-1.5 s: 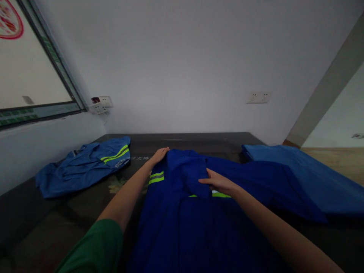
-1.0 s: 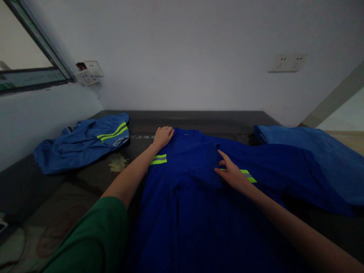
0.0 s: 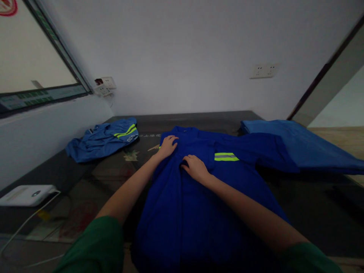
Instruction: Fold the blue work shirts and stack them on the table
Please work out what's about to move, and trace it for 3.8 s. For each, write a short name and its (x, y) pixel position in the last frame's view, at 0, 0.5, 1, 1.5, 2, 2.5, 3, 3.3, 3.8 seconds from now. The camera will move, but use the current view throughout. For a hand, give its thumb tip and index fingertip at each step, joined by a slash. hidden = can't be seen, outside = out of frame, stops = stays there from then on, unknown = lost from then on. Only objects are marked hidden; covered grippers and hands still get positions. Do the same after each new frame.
dark blue work shirt with reflective stripes: (202, 186) (199, 198) (201, 195) stops
left hand: (177, 144)/(179, 140) (178, 163)/(180, 162) (177, 159)/(178, 160) (178, 160)/(179, 161) (178, 159)/(181, 160) (177, 158)/(179, 158) (179, 160)/(182, 161) (179, 160)/(181, 162) (181, 162)/(181, 162)
right hand: (184, 166)/(183, 163) (184, 164)/(182, 164) (188, 167)/(185, 168) (188, 171)/(180, 170) (193, 173)/(185, 170) (181, 166)/(181, 164) (182, 170)/(180, 168) (184, 169)/(182, 167) (189, 175)/(182, 171)

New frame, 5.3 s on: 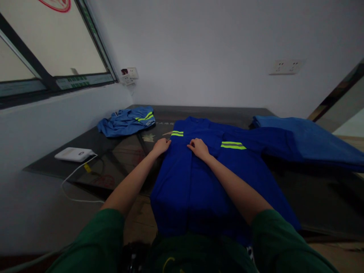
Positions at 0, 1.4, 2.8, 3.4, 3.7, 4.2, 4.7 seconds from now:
left hand: (171, 141)/(169, 145) (173, 204)/(183, 195) (155, 206)/(158, 206) (171, 221)/(166, 213) (173, 210)/(170, 200) (166, 157)/(165, 158) (166, 150)/(165, 149)

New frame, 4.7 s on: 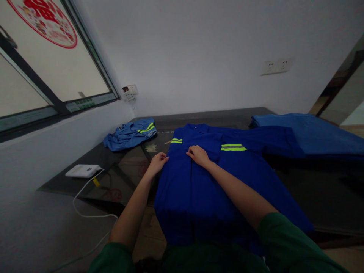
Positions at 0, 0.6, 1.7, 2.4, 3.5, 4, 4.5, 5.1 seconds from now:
left hand: (168, 159)/(168, 158) (184, 175)/(184, 164) (191, 157)/(189, 149) (186, 155)/(187, 149) (188, 140)/(189, 138) (190, 139)/(190, 137) (187, 139)/(189, 137) (189, 145)/(189, 148)
right hand: (187, 153)/(189, 154) (188, 153)/(190, 154) (191, 151)/(191, 151) (189, 153)/(191, 154) (216, 147)/(217, 144) (212, 156)/(212, 153) (211, 160)/(208, 154) (210, 160)/(206, 154)

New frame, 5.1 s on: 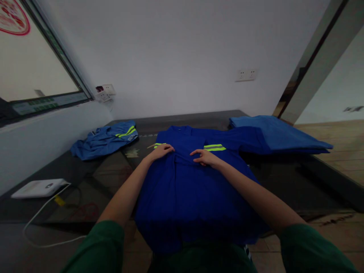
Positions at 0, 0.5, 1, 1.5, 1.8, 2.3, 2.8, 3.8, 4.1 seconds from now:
left hand: (172, 149)/(173, 151) (172, 157)/(171, 154) (173, 156)/(174, 155) (173, 157)/(175, 157) (174, 156)/(176, 156) (174, 156)/(177, 155) (174, 156)/(176, 155) (175, 157)/(180, 152) (176, 158)/(182, 151)
right hand: (194, 162)/(190, 156) (194, 163)/(191, 157) (194, 163)/(190, 157) (193, 161)/(191, 157) (193, 164)/(192, 157) (178, 163)/(178, 161) (177, 162)/(176, 161) (182, 168)/(177, 165) (178, 173)/(173, 166)

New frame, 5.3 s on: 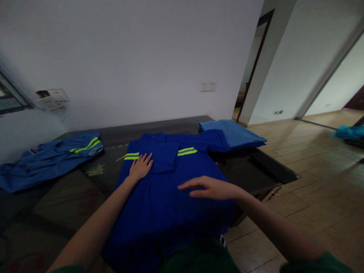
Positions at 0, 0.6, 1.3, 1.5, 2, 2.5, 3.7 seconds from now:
dark blue work shirt with reflective stripes: (169, 190) (176, 183) (175, 183) (163, 184) (150, 188) (152, 188) (158, 179)
left hand: (152, 161)/(151, 155) (216, 150)/(224, 142) (187, 122)/(188, 120) (153, 127)/(153, 124) (123, 164)/(122, 158) (153, 202)/(157, 185) (156, 186)/(158, 173)
right hand: (189, 196)/(177, 191) (235, 219)/(228, 210) (217, 236)/(206, 209) (194, 253)/(180, 212) (168, 266)/(146, 259) (167, 216)/(156, 215) (178, 252)/(175, 259)

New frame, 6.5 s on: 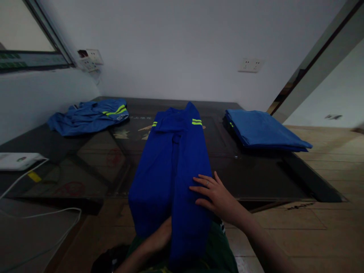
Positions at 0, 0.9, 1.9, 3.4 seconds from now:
left hand: (176, 214)/(189, 219) (176, 232)/(183, 229) (163, 222)/(165, 225) (167, 131)/(171, 130)
right hand: (195, 200)/(188, 187) (183, 124)/(178, 126) (174, 134)/(171, 134) (177, 132)/(174, 132)

